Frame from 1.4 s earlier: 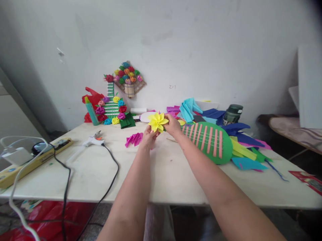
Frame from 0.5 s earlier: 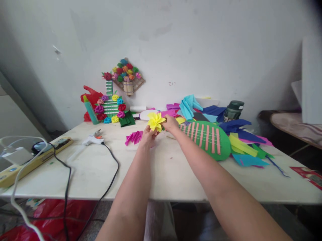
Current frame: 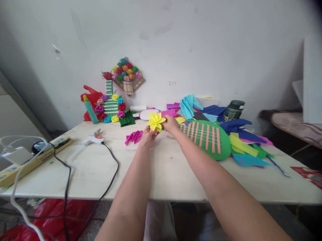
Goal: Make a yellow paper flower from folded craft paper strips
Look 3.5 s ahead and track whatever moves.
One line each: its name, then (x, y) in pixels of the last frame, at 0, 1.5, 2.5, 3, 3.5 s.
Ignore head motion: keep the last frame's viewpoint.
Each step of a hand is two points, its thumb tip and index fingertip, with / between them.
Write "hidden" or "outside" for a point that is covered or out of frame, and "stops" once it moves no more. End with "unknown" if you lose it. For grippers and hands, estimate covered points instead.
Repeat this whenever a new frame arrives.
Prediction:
yellow paper flower: (156, 121) (164, 123) (167, 129) (169, 125) (170, 125)
green striped paper guitar: (202, 138) (182, 128) (171, 122) stops
left hand: (157, 129)/(155, 123) (148, 129)/(142, 122) (140, 128)/(134, 126) (139, 127)/(132, 125) (141, 124)/(137, 122)
right hand: (162, 121)/(162, 120) (169, 125)/(169, 123) (171, 129)/(173, 128) (174, 127)/(175, 127) (175, 127)/(176, 126)

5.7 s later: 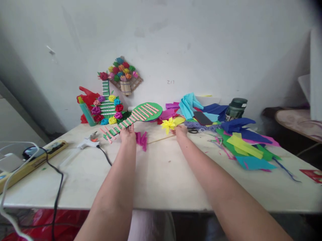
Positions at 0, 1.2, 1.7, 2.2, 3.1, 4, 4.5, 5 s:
thin wooden skewer: (162, 139) (162, 139) (161, 139) (208, 140) (204, 146) stops
pile of folded magenta paper strips: (140, 139) (140, 139) (140, 139) (142, 140) (165, 143) (167, 144) stops
left hand: (125, 126)/(123, 121) (123, 123)/(121, 118) (130, 125)/(129, 126) (144, 133)/(137, 133) (154, 132)/(153, 130) (155, 139)/(151, 138) (155, 137)/(153, 138) unknown
right hand: (173, 128)/(176, 126) (170, 129)/(169, 129) (170, 137)/(170, 138) (186, 141)/(183, 139) (179, 137)/(177, 137) (174, 138)/(176, 142) (175, 137)/(176, 141) (175, 130)/(176, 136)

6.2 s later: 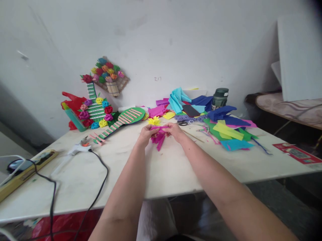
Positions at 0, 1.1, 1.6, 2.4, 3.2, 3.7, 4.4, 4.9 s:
folded magenta paper strip: (159, 127) (148, 125) (145, 125) (151, 125) (152, 124) (154, 124) stops
folded magenta paper strip: hidden hidden (162, 139) (158, 123) stops
left hand: (160, 129)/(157, 129) (149, 123)/(148, 125) (146, 125)/(145, 125) (151, 125)/(151, 125) (154, 125)/(154, 126) (157, 126)/(157, 127) (159, 125)/(158, 126) unknown
right hand: (162, 129)/(163, 128) (162, 127)/(164, 128) (166, 140)/(161, 140) (161, 129)/(159, 129) (160, 127)/(157, 126) (160, 129)/(156, 127) stops

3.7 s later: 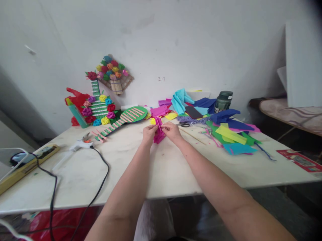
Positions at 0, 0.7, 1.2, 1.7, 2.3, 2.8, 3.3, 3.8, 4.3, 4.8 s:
folded magenta paper strip: (156, 124) (158, 124) (158, 124) (163, 125) (155, 123) (159, 125) (164, 128) stops
folded magenta paper strip: (159, 124) (160, 123) (159, 124) (164, 124) (157, 123) (160, 125) (165, 128) stops
right hand: (163, 129)/(159, 127) (162, 130)/(158, 128) (161, 129)/(159, 127) (163, 127)/(164, 129) (163, 126)/(162, 125) (163, 126)/(162, 127) (165, 128)/(166, 128) (167, 128)/(167, 126) (168, 128)/(167, 125) (169, 124)/(168, 125)

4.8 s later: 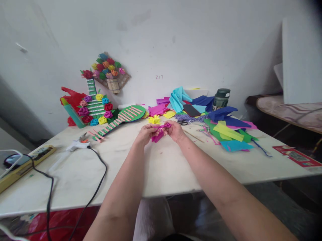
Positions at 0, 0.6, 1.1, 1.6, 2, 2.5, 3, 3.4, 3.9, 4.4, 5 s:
folded magenta paper strip: (163, 127) (164, 126) (164, 125) (161, 127) (161, 127) (161, 126) (146, 128) (145, 131) (145, 131) hidden hidden
folded magenta paper strip: (164, 127) (165, 126) (165, 125) (162, 127) (162, 127) (162, 126) (147, 128) (146, 131) (146, 131) hidden hidden
left hand: (158, 129)/(159, 126) (160, 130)/(160, 126) (163, 130)/(162, 128) (162, 129)/(161, 125) (162, 128)/(158, 132) (161, 127)/(157, 131) (147, 128)/(143, 132) (146, 128)/(139, 132) (145, 129)/(144, 130) (145, 126)/(146, 127) (155, 134)/(157, 133)
right hand: (167, 122)/(165, 124) (161, 127)/(162, 124) (162, 124)/(163, 122) (162, 122)/(164, 125) (164, 121)/(165, 124) (164, 121)/(166, 124) (165, 123)/(165, 126) (164, 126)/(164, 129) (165, 134)/(158, 130) (163, 134)/(159, 133) (165, 131)/(162, 131)

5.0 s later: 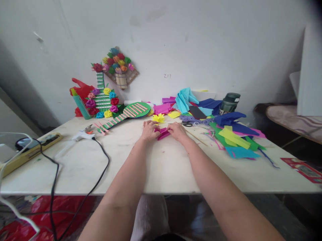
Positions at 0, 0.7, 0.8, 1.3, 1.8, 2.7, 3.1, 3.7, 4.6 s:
folded magenta paper strip: (164, 131) (167, 122) (167, 124) (162, 124) (163, 125) (161, 124) (159, 121) (151, 119) (159, 121)
folded magenta paper strip: hidden hidden hidden hidden hidden hidden hidden (162, 129) (163, 121)
left hand: (159, 132)/(161, 132) (162, 123)/(161, 129) (164, 123)/(164, 128) (163, 124)/(165, 124) (163, 125)/(165, 126) (163, 126)/(160, 128) (160, 121)/(158, 124) (152, 121)/(152, 122) (160, 123)/(159, 125)
right hand: (169, 130)/(166, 130) (170, 123)/(169, 121) (169, 124)/(167, 122) (170, 122)/(169, 119) (166, 126)/(167, 124) (163, 127)/(164, 127) (165, 124)/(165, 126) (169, 134)/(168, 133) (166, 123)/(167, 124)

